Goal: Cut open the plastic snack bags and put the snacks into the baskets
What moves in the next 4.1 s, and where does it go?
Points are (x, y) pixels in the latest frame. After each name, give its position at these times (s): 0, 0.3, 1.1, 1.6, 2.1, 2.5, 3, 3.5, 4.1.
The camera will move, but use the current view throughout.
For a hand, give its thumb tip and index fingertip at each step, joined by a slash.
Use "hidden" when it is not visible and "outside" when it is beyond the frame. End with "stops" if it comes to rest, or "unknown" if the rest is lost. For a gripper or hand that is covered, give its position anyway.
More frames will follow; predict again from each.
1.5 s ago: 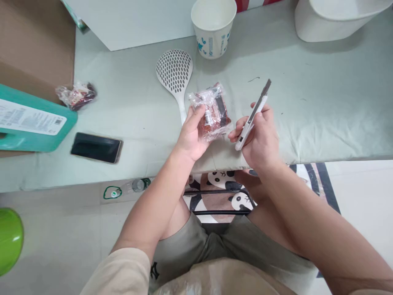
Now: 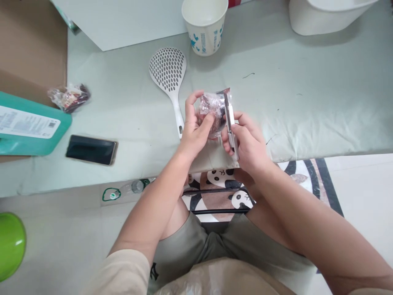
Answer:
white utility knife: (230, 125) (227, 131) (220, 136) (214, 138) (212, 142) (212, 145) (253, 112) (262, 120) (262, 120)
clear plastic wrapper: (215, 111) (214, 110) (208, 105) (199, 99) (195, 97) (191, 94) (201, 111) (215, 125) (225, 132)
brown cookie packet: (215, 114) (213, 113) (209, 108) (202, 102) (199, 101) (194, 99) (202, 115) (215, 127) (220, 139)
left hand: (215, 109)/(204, 92) (216, 111)/(204, 92) (209, 106)/(196, 89) (198, 97)/(179, 81) (191, 94)/(172, 78) (186, 92)/(171, 79) (200, 109)/(183, 84) (219, 134)/(219, 110) (217, 144)/(220, 122)
right hand: (226, 120)/(224, 121) (220, 113)/(221, 131) (208, 126)/(211, 138) (205, 133)/(208, 144) (205, 137)/(208, 147) (205, 140)/(206, 148) (249, 115)/(246, 111) (224, 129)/(224, 120) (256, 102)/(253, 109)

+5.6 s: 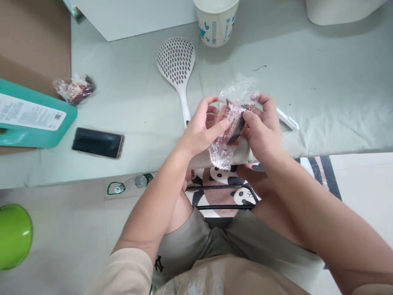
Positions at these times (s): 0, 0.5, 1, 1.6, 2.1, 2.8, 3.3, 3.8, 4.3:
clear plastic wrapper: (233, 121) (231, 121) (228, 121) (227, 129) (237, 127) (223, 123) (220, 125) (221, 131) (221, 131)
brown cookie packet: (234, 123) (235, 122) (231, 122) (224, 125) (226, 125) (222, 124) (232, 111) (235, 111) (227, 123)
left hand: (227, 122)/(221, 100) (215, 97)/(215, 100) (216, 105)/(217, 110) (217, 121)/(218, 125) (218, 119)/(217, 123) (202, 136)/(211, 127) (191, 136)/(195, 126) (199, 122)/(210, 117) (214, 143)/(221, 134)
right hand: (243, 113)/(244, 98) (232, 125)/(239, 120) (233, 130)/(237, 134) (240, 123)/(241, 129) (277, 126)/(278, 128) (225, 143)/(219, 117) (239, 122)/(233, 111) (243, 104)/(239, 94) (227, 127)/(225, 106)

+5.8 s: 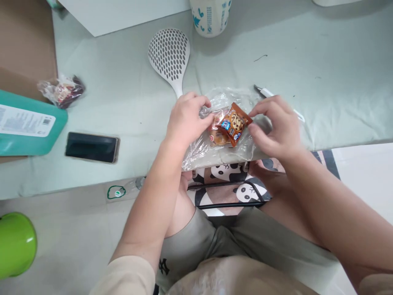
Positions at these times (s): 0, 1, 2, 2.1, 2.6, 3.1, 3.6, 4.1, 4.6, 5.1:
brown cookie packet: (234, 124) (235, 121) (234, 125) (235, 125) (221, 128) (222, 130) (229, 124) (233, 121) (235, 124) (236, 123)
pink pastry packet: (218, 129) (218, 129) (217, 131) (216, 133) (212, 139) (208, 145) (210, 127) (213, 126) (213, 129) (214, 132)
left hand: (209, 114)/(210, 109) (197, 113)/(201, 111) (215, 128)/(216, 118) (217, 139)/(219, 121) (214, 145)/(212, 115) (206, 151)/(214, 112) (211, 142)/(214, 111) (201, 153)/(215, 112) (204, 145)/(206, 150) (207, 149)/(207, 154)
right hand: (247, 126)/(246, 119) (235, 135)/(233, 118) (234, 141)/(235, 126) (238, 138)/(238, 124) (224, 145)/(217, 134) (223, 143)/(214, 121) (223, 141)/(218, 115) (224, 135)/(222, 113) (227, 140)/(221, 118) (227, 137)/(219, 117)

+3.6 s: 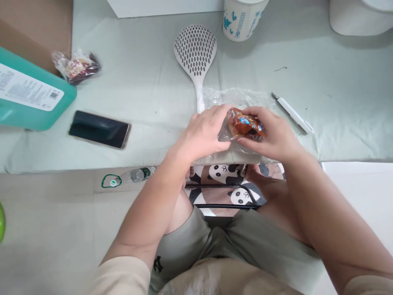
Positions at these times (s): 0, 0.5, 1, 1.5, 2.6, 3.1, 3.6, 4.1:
brown cookie packet: (247, 125) (251, 122) (252, 125) (254, 125) (252, 124) (274, 108) (342, 75) outside
pink pastry packet: (234, 123) (236, 122) (236, 126) (236, 128) (240, 124) (252, 116) (310, 80) (374, 64)
left hand: (226, 140)/(234, 110) (213, 149)/(234, 111) (219, 141)/(220, 147) (222, 146)/(221, 151) (224, 147)/(224, 151) (223, 145)/(223, 151) (227, 143)/(225, 148) (237, 125)/(239, 132)
right hand: (238, 139)/(237, 114) (242, 134)/(241, 113) (243, 139)/(239, 117) (244, 136)/(237, 117) (244, 137)/(238, 113) (262, 120)/(257, 104) (342, 78)/(329, 79) outside

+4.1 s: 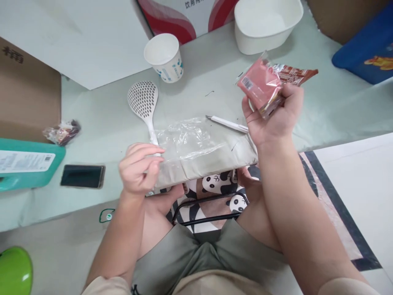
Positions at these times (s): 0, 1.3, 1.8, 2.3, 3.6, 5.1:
clear plastic wrapper: (187, 143) (187, 143) (187, 143) (187, 143) (178, 146) (180, 143)
brown cookie packet: (296, 75) (220, 45) (271, 3) (268, 25) stops
pink pastry packet: (260, 84) (216, 67) (260, 24) (254, 28) stops
left hand: (160, 160)/(168, 163) (229, 30)/(225, 39) outside/(265, 3) outside (148, 143)/(144, 144) (139, 148)/(136, 148)
right hand: (287, 80)/(272, 80) (206, 109)/(212, 93) (296, 71)/(280, 70) (302, 70)/(282, 71) (187, 143)/(195, 129) (198, 143)/(196, 137)

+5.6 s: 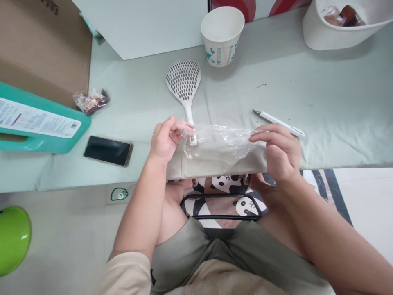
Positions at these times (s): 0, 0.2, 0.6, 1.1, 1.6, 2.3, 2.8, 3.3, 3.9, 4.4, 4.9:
clear plastic wrapper: (220, 141) (215, 142) (213, 137) (218, 133) (219, 139) (217, 133) (219, 135) (209, 135) (211, 150) (220, 143) (225, 152)
left hand: (177, 117)/(188, 131) (188, 126)/(187, 126) (189, 134)/(187, 113) (198, 128)/(195, 126) (191, 130)/(189, 128) (195, 134)/(189, 120) (192, 131)/(187, 128) (193, 122)/(178, 112) (206, 128)/(196, 108) (209, 139)/(211, 133) (208, 130)/(208, 134)
right hand: (266, 140)/(250, 146) (245, 144)/(248, 143) (236, 140)/(243, 126) (238, 141)/(245, 124) (245, 135)/(249, 131) (238, 141)/(244, 132) (246, 135)/(250, 131) (232, 152)/(232, 136) (213, 178)/(217, 179) (228, 160)/(225, 161) (240, 172)/(235, 182)

